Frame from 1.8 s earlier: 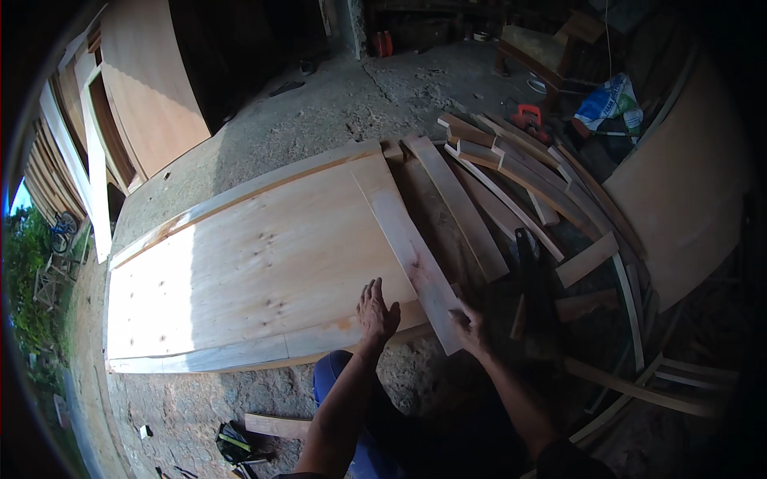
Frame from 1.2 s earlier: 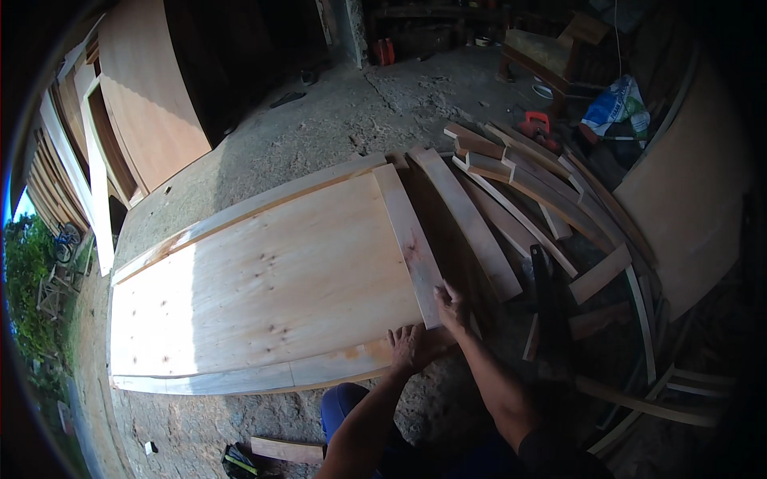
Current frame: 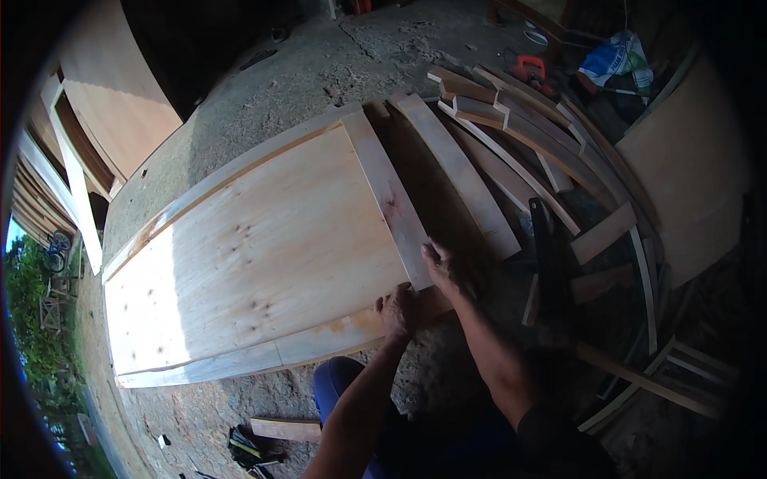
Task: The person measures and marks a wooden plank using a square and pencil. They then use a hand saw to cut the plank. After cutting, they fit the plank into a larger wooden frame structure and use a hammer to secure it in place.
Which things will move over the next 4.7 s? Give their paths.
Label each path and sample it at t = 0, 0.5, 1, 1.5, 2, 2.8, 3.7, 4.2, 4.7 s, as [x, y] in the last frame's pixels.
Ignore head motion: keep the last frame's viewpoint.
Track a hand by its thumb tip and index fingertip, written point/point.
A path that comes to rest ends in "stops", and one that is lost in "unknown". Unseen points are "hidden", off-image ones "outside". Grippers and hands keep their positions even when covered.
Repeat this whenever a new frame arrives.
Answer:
flat wooden plank with a reddish knot: [389, 200] [405, 199] [394, 204] [394, 204] [394, 204] [394, 204] [402, 203] [396, 197] [398, 197]
hammer with green handle: [243, 447] [243, 447] [243, 447] [243, 447] [235, 429] [373, 275] [439, 243] [395, 181] [371, 101]
left hand: [415, 295]/[408, 286] [428, 292]/[412, 282] [433, 265]/[415, 257] [263, 438]/[268, 444] [244, 431]/[240, 427] [383, 334]/[372, 307] [438, 256]/[409, 235] [441, 261]/[407, 237] [450, 263]/[413, 239]
right hand: [424, 248]/[431, 241] [443, 280]/[449, 260] [452, 263]/[457, 243] [464, 267]/[471, 254] [451, 314]/[458, 289] [401, 323]/[398, 298] [462, 278]/[459, 251] [423, 219]/[414, 196] [389, 136]/[386, 115]

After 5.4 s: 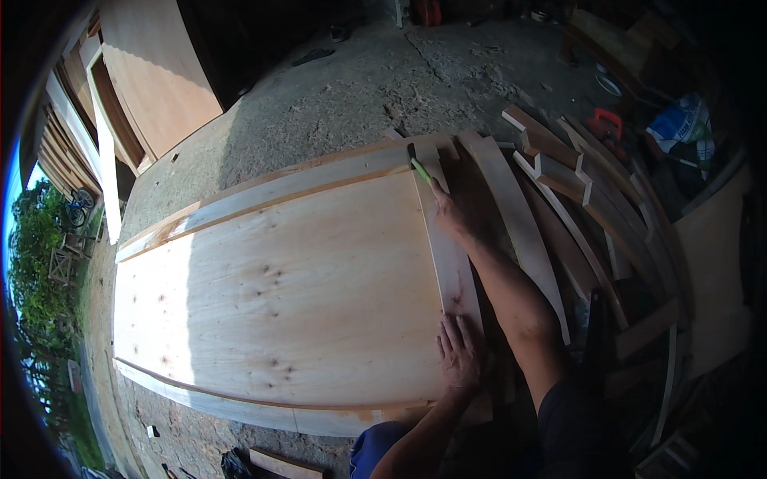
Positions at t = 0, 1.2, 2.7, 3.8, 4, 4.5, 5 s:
hammer with green handle: [422, 171] [512, 356] [486, 412] [416, 252] [382, 230] [394, 197] [420, 182]
left hand: [490, 348]/[457, 317] [491, 326]/[457, 298] [477, 321]/[465, 293] [471, 336]/[451, 312] [488, 349]/[470, 320] unknown
right hand: [436, 199]/[431, 172] [490, 384]/[502, 372] [486, 435]/[490, 417] [422, 301]/[430, 266] [395, 266]/[394, 237] [400, 229]/[404, 209] [419, 220]/[429, 199]

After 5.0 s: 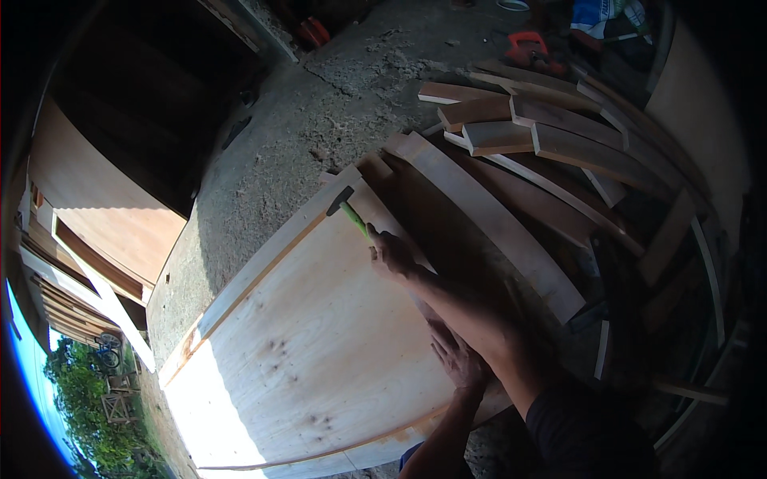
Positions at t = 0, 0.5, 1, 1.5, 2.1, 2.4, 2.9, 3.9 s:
flat wooden plank with a reddish knot: [417, 273] [416, 276] [417, 274] [420, 279] [423, 285] stops
hammer with green handle: [354, 217] [347, 243] [348, 232] [351, 232] [346, 255] [508, 308] [525, 380] [518, 386]
right hand: [372, 250]/[371, 226] [353, 273]/[358, 257] [355, 265]/[359, 248] [357, 267]/[361, 248] [358, 277]/[365, 258] [515, 332]/[511, 321] [534, 390]/[531, 369] [529, 410]/[527, 386]

